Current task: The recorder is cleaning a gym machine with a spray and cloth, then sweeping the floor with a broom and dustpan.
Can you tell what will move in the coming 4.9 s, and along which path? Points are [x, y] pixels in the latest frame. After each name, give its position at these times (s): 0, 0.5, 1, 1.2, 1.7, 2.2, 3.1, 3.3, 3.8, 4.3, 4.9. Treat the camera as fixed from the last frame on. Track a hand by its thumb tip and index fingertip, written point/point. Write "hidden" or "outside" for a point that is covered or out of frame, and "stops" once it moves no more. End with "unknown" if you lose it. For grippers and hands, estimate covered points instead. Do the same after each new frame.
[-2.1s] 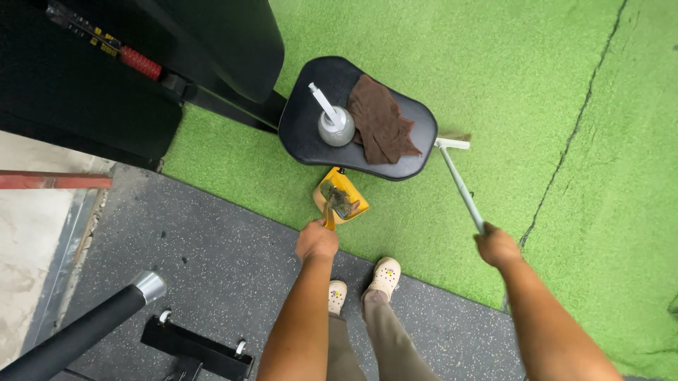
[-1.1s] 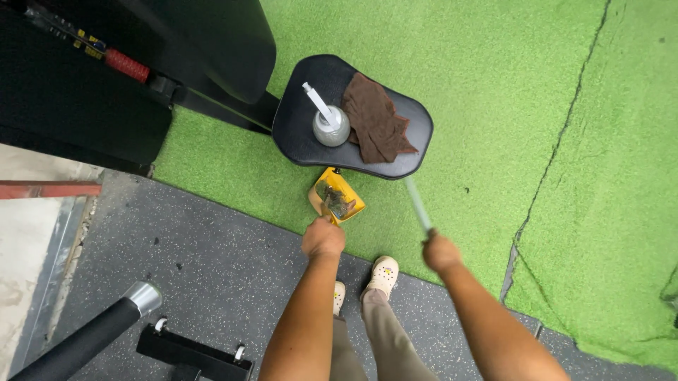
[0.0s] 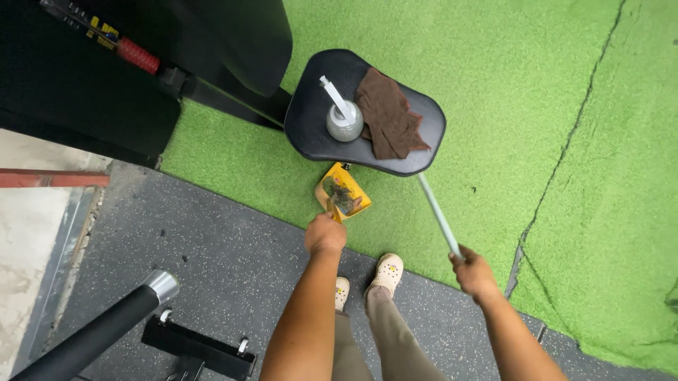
yellow long-handled dustpan: [342, 194] [345, 196] [344, 196] [344, 196] [343, 196] [344, 196] [344, 199] [343, 202] [398, 216] [482, 207] [503, 200]
broom with pale handle and white head: [436, 212] [397, 208] [393, 204] [428, 212] [422, 211] [416, 215] [400, 220] [418, 235] [512, 264] [639, 234] [597, 235]
left hand: [336, 220]/[333, 212] [336, 216]/[334, 214] [337, 221]/[335, 214] [337, 221]/[335, 214] [338, 225]/[337, 219] [341, 228]/[339, 222] [343, 228]/[342, 221] [328, 233]/[329, 229] [345, 256]/[349, 243] [440, 231]/[442, 220] [494, 234]/[486, 225]
right hand: [448, 256]/[452, 249] [435, 266]/[440, 255] [423, 262]/[430, 250] [444, 257]/[452, 244] [447, 268]/[455, 253] [438, 277]/[446, 261] [433, 290]/[441, 275] [452, 317]/[459, 316] outside/[570, 376] [668, 310]/[671, 304] [654, 313]/[648, 303]

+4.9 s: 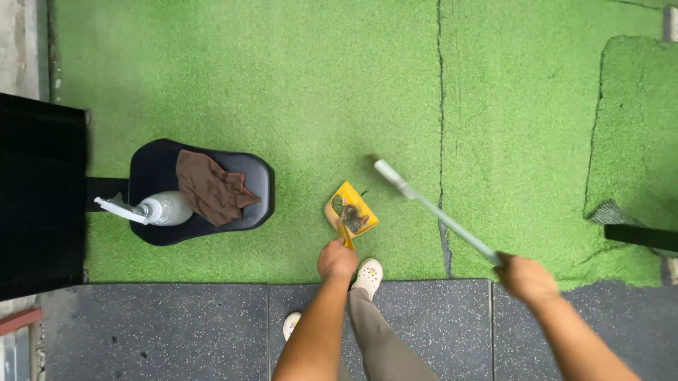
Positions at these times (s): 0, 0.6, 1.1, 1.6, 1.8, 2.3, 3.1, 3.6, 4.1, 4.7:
yellow long-handled dustpan: [350, 213] [350, 217] [342, 215] [335, 214] [331, 213] [309, 206] [299, 178] [299, 174] [300, 175] [299, 184]
broom with pale handle and white head: [436, 213] [414, 218] [427, 210] [441, 193] [390, 215] [390, 167] [343, 135] [411, 67] [350, 160] [338, 187]
left hand: [349, 247]/[345, 240] [319, 256]/[320, 242] [330, 242]/[328, 235] [317, 243]/[318, 234] [315, 247]/[317, 236] [269, 270]/[268, 256] [293, 217]/[290, 210] [300, 198]/[298, 198] [305, 199]/[303, 197] [299, 212]/[297, 209]
right hand: [492, 268]/[492, 258] [479, 280]/[484, 268] [452, 263]/[458, 259] [473, 255]/[478, 246] [420, 270]/[425, 262] [452, 233]/[458, 223] [378, 158]/[379, 159] [449, 101]/[457, 98] [424, 176]/[423, 167] [383, 229]/[389, 225]

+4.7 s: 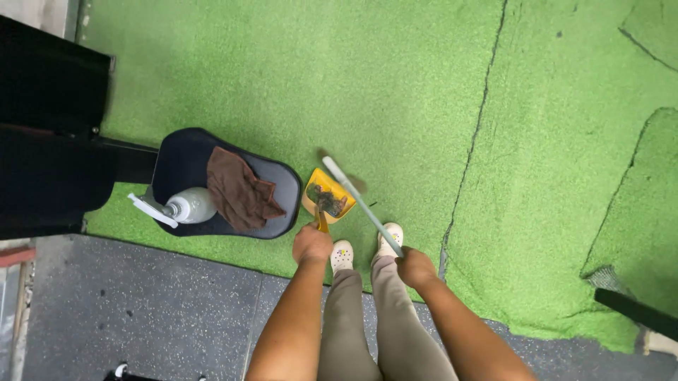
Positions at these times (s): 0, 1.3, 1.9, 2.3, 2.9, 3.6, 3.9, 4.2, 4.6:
yellow long-handled dustpan: [327, 199] [325, 206] [326, 203] [317, 196] [319, 181] [387, 166] [448, 131] [478, 99] [490, 85]
broom with pale handle and white head: [362, 205] [374, 223] [393, 216] [369, 177] [333, 150] [474, 186] [560, 197] [597, 183] [508, 134]
left hand: [322, 228]/[320, 223] [301, 248]/[303, 233] [298, 238]/[298, 226] [288, 261]/[287, 244] [307, 245]/[297, 229] [338, 226]/[334, 210] [392, 173]/[391, 160] [421, 132]/[423, 118] [447, 115]/[445, 104]
right hand: [399, 259]/[404, 255] [386, 285]/[392, 277] [410, 279]/[418, 272] [421, 246]/[424, 228] [369, 195]/[368, 186] [474, 259]/[478, 255] [537, 265]/[534, 269] [593, 247]/[594, 253] [498, 187]/[502, 187]

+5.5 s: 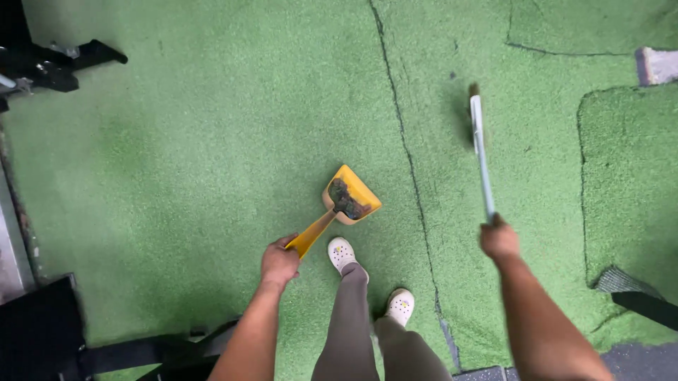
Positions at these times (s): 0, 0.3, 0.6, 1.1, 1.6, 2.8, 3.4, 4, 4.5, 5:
yellow long-handled dustpan: [347, 199] [328, 185] [322, 182] [316, 187] [292, 139] [283, 121] [286, 119] [283, 124] stops
broom with pale handle and white head: [483, 161] [352, 203] [422, 174] [351, 189] [396, 75] [344, 149] [358, 66] [357, 57] [365, 44] [329, 117]
left hand: [292, 252]/[298, 233] [306, 221]/[305, 210] [312, 213]/[313, 209] [275, 225]/[280, 211] [263, 191]/[262, 179] [283, 149]/[284, 148] [292, 149]/[292, 146] [285, 155]/[282, 150] [281, 153]/[278, 149] [260, 159]/[260, 154]
right hand: [484, 225]/[496, 213] [380, 273]/[386, 254] [449, 259]/[460, 241] [402, 254]/[406, 245] [456, 137]/[464, 125] [411, 190]/[405, 174] [400, 107]/[397, 93] [400, 99]/[400, 87] [425, 82]/[424, 66] [401, 139]/[402, 134]

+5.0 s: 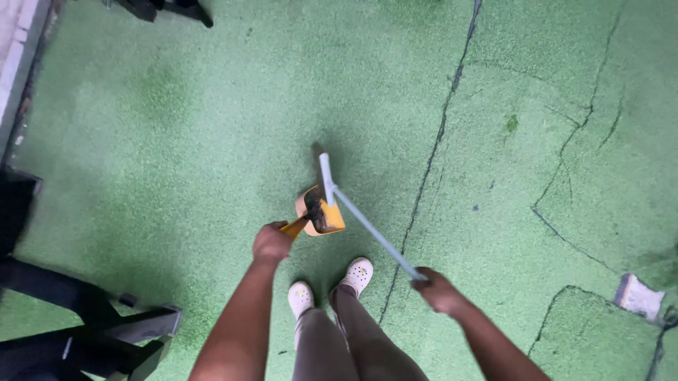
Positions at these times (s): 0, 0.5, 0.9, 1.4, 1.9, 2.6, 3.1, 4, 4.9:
yellow long-handled dustpan: [318, 213] [315, 154] [295, 121] [286, 102] [283, 102] [287, 99] [349, 56] [409, 18] [412, 20]
broom with pale handle and white head: [362, 219] [481, 157] [419, 135] [363, 114] [324, 125] [335, 119] [497, 60] [460, 44] [489, 11]
left hand: [286, 232]/[287, 223] [247, 184]/[257, 169] [246, 144]/[253, 136] [275, 109]/[275, 122] [274, 118]/[274, 118] [264, 112]/[265, 114] [296, 71]/[304, 65] [401, 20]/[390, 29] [402, 22]/[386, 32]
right hand: [411, 282]/[414, 272] [506, 233]/[516, 224] [410, 192]/[419, 184] [409, 179]/[416, 162] [364, 173]/[367, 165] [374, 169]/[380, 159] [509, 123]/[512, 130] [502, 79]/[498, 76] [525, 57]/[527, 57]

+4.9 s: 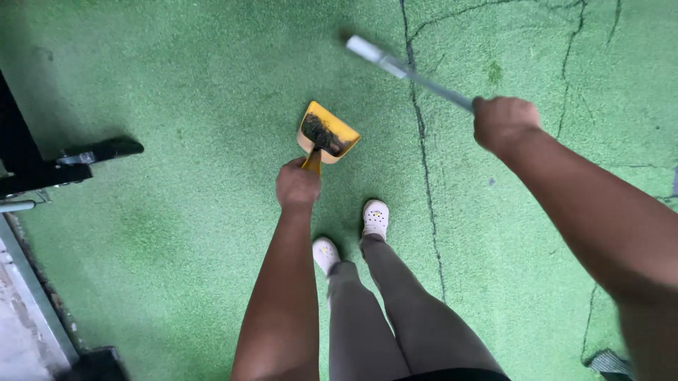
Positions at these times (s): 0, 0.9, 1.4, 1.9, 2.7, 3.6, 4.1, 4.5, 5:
yellow long-handled dustpan: [326, 135] [293, 155] [297, 145] [293, 145] [261, 48] [257, 31] [250, 24] [269, 45] outside
broom with pale handle and white head: [409, 75] [451, 181] [395, 187] [334, 156] outside outside [384, 12] [323, 86] outside
left hand: [318, 154]/[306, 158] [271, 177]/[271, 168] [296, 176]/[299, 169] [275, 166]/[278, 159] [236, 62]/[235, 64] [251, 52]/[251, 51] [254, 52]/[256, 48] [270, 74]/[268, 69] [230, 54]/[238, 39]
right hand: [478, 125]/[479, 111] [465, 234]/[473, 236] [428, 260]/[435, 246] [382, 227]/[390, 212] [475, 24]/[489, 12] [414, 38]/[420, 39] [434, 72]/[441, 63] [358, 148]/[366, 146] [466, 49]/[473, 50]

